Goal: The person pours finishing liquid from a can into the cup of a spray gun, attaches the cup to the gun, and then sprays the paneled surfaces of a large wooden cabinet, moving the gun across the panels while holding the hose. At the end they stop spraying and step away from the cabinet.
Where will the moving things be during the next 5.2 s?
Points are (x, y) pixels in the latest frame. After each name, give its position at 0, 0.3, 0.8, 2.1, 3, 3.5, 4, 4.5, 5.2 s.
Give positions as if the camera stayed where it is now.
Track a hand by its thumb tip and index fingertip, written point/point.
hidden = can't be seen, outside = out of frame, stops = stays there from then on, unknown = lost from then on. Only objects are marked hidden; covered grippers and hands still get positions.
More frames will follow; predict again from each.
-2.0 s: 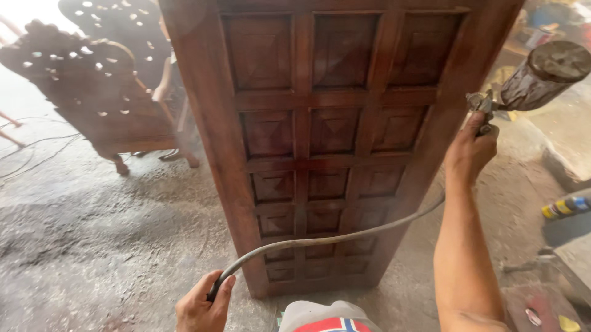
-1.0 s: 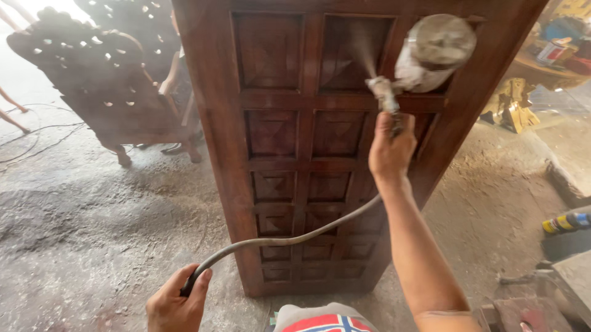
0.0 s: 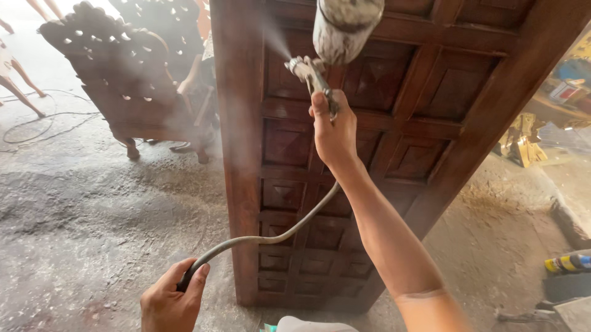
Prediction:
metal spray gun with cup: (328, 61) (433, 46) outside (486, 19) (514, 12) outside outside outside outside
gray air hose: (268, 241) (308, 240) (388, 235) (339, 228) (334, 220) (280, 206) (339, 207) (348, 199) (272, 187)
left hand: (204, 267)/(199, 260) (224, 257)/(219, 247) (260, 242)/(255, 232) (239, 249)/(233, 239) (228, 256)/(223, 247) (209, 254)/(201, 247) (237, 239)/(232, 230) (236, 237)/(228, 227) (215, 239)/(210, 231)
right hand: (321, 94)/(320, 106) (420, 72)/(406, 89) outside (474, 38)/(455, 67) (505, 29)/(480, 52) (350, 3)/(341, 26) (525, 16)/(500, 43) outside/(528, 27) outside/(337, 10)

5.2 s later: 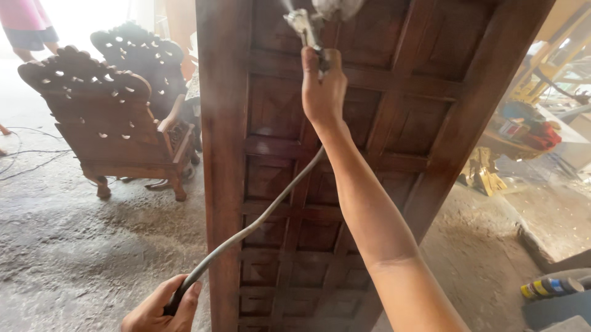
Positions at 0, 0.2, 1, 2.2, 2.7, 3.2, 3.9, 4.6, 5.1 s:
metal spray gun with cup: (316, 23) (376, 22) outside outside outside outside outside outside outside
gray air hose: (257, 223) (278, 220) (369, 210) (322, 200) (378, 207) (340, 191) (288, 175) (364, 170) (402, 171)
left hand: (195, 282)/(190, 273) (200, 277)/(194, 270) (239, 266)/(231, 257) (223, 267)/(216, 257) (245, 258)/(238, 247) (219, 268)/(211, 259) (197, 273)/(188, 266) (247, 238)/(239, 228) (271, 235)/(264, 223)
right hand: (314, 51)/(313, 63) (362, 48)/(360, 64) outside/(559, 26) outside outside/(579, 10) outside outside outside outside

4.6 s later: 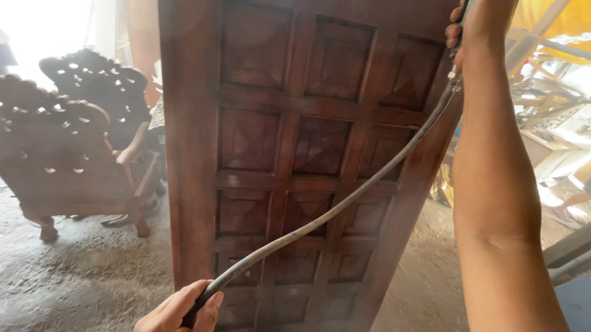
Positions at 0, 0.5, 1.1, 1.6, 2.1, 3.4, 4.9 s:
metal spray gun with cup: (462, 23) (524, 38) (447, 31) (356, 22) hidden (374, 121) (375, 173)
gray air hose: (342, 206) (379, 204) (389, 202) (294, 237) (257, 263) (320, 291) outside
left hand: (219, 289)/(209, 278) (247, 283)/(238, 269) (254, 286)/(245, 267) (173, 325)/(164, 311) outside outside outside
right hand: outside/(469, 3) outside/(542, 20) (580, 6)/(543, 32) (373, 17)/(357, 39) unknown

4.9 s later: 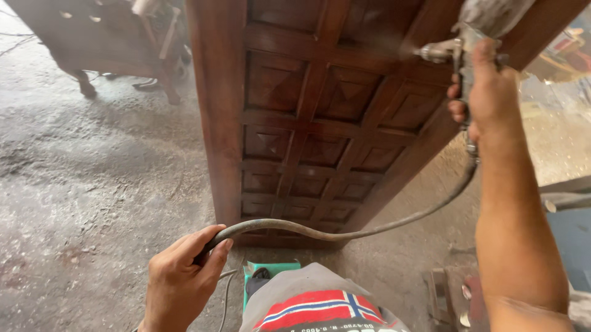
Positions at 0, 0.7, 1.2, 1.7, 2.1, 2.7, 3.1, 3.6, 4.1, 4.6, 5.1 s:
metal spray gun with cup: (469, 41) (439, 75) (316, 85) (453, 123) (397, 131) (367, 135) (456, 156) (349, 155) (335, 167) (402, 182) (293, 179)
gray air hose: (351, 236) (324, 245) (272, 255) (322, 253) (295, 265) (292, 269) (327, 263) (281, 282) (279, 284) (303, 278) (261, 306)
left hand: (226, 242)/(220, 227) (214, 255)/(208, 241) (198, 268)/(191, 252) (229, 253)/(223, 239) (218, 257)/(212, 242) (219, 258)/(215, 243) (234, 261)/(230, 246) (215, 279)/(209, 265) (219, 283)/(212, 270) (229, 285)/(221, 275) (195, 305)/(186, 296)
right hand: (488, 38)/(460, 77) (443, 86)/(425, 110) (323, 108)/(315, 123) (439, 145)/(432, 157) (391, 156)/(380, 163) (364, 152)/(358, 162) (438, 164)/(436, 179) (343, 173)/(340, 181) (330, 187)/(331, 193) (386, 190)/(388, 200) (294, 197)/(296, 205)

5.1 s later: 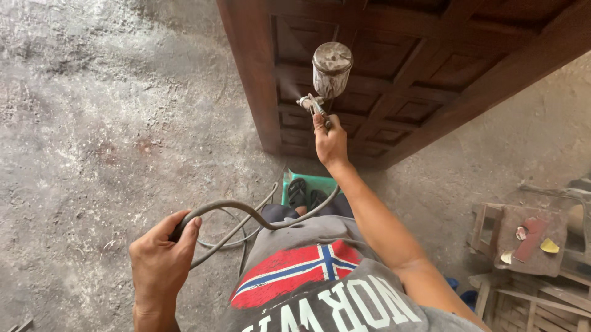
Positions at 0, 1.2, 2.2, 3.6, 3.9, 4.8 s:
metal spray gun with cup: (323, 92) (332, 110) (309, 134) (353, 107) (430, 118) (299, 120)
gray air hose: (268, 226) (246, 227) (187, 240) (252, 226) (289, 224) (252, 231)
left hand: (197, 220)/(191, 211) (158, 242)/(149, 237) (107, 265)/(98, 260) (172, 248)/(167, 241) (201, 248)/(193, 240) (194, 244)/(187, 241)
right hand: (321, 115)/(325, 124) (321, 127)/(324, 131) (304, 148)/(304, 143) (350, 105)/(346, 125) (426, 121)/(416, 131) (296, 135)/(301, 142)

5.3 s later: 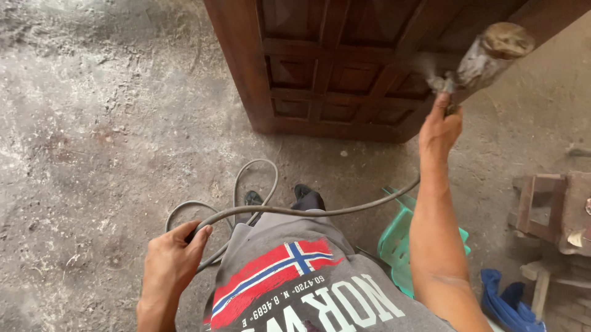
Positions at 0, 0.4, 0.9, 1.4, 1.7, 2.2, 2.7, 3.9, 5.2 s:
metal spray gun with cup: (464, 78) (388, 90) (302, 82) (354, 107) (302, 94) (377, 98) (441, 117) (394, 118) (300, 148)
gray air hose: (309, 213) (281, 221) (246, 244) (255, 235) (242, 211) (276, 216) (314, 207) (317, 214) (266, 215)
left hand: (206, 227)/(198, 223) (195, 230)/(188, 226) (158, 329)/outside (145, 277)/(139, 275) (178, 243)/(173, 238) (199, 236)/(198, 232) (238, 229)/(230, 231) (249, 226)/(241, 233) (240, 226)/(233, 231)
right hand: (443, 90)/(442, 103) (375, 109)/(374, 117) (301, 109)/(302, 119) (342, 131)/(338, 133) (290, 114)/(292, 116) (361, 102)/(367, 109) (418, 116)/(422, 127) (379, 127)/(385, 133) (293, 164)/(300, 163)

